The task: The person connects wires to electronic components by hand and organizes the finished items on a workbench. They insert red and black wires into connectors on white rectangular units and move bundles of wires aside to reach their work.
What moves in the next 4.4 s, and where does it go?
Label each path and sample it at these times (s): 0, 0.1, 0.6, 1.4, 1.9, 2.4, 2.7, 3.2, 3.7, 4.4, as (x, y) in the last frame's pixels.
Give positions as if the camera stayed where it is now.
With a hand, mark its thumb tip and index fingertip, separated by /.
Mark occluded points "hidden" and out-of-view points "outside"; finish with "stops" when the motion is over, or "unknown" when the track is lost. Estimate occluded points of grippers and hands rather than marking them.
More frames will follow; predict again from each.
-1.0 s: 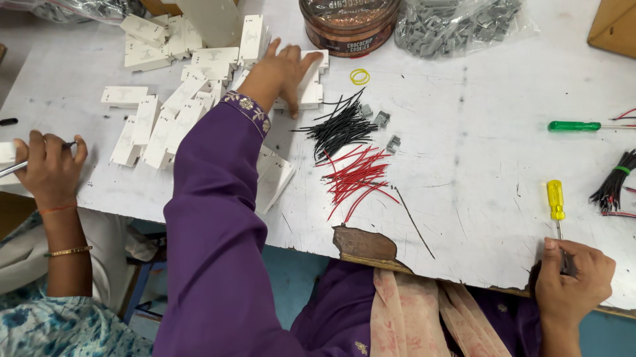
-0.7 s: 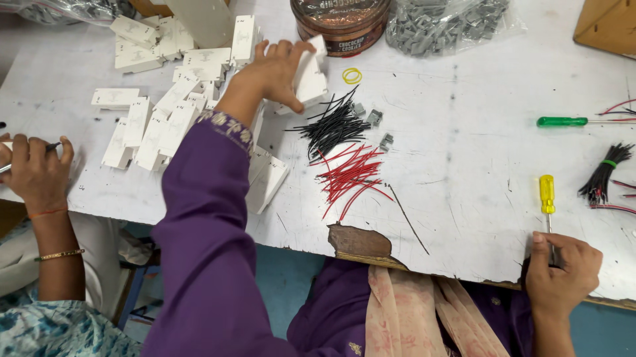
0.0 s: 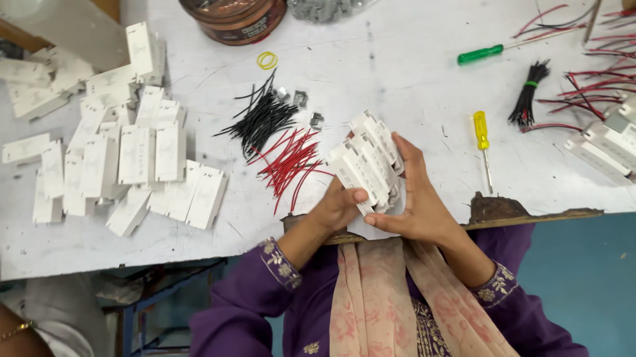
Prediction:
stack of three white rectangular units: (368, 164) (376, 163) (409, 160) (416, 163) (410, 161) (404, 164) (410, 161) stops
white rectangular unit: (145, 155) (145, 155) (145, 155) (145, 155) (145, 155) (145, 155) (145, 155) (153, 136) (368, 186) (434, 101)
white rectangular unit: (129, 155) (129, 155) (129, 155) (129, 155) (129, 155) (129, 155) (129, 155) (125, 135) (345, 170) (372, 188)
left hand: (366, 192)/(379, 146) (375, 194)/(377, 143) (358, 170)/(331, 133) (365, 152)/(371, 118) (395, 147)/(385, 121) (223, 194)/(183, 167) (197, 171)/(129, 153) (199, 146)/(147, 125) (330, 167)/(373, 159) (351, 165)/(382, 162)
right hand: (365, 219)/(397, 133) (376, 211)/(402, 135) (415, 207)/(432, 133) (479, 163)/(493, 134) (411, 173)/(442, 123) (396, 213)/(390, 146) (405, 210)/(404, 148) (458, 186)/(467, 169) (395, 174)/(397, 139) (465, 89)/(465, 79)

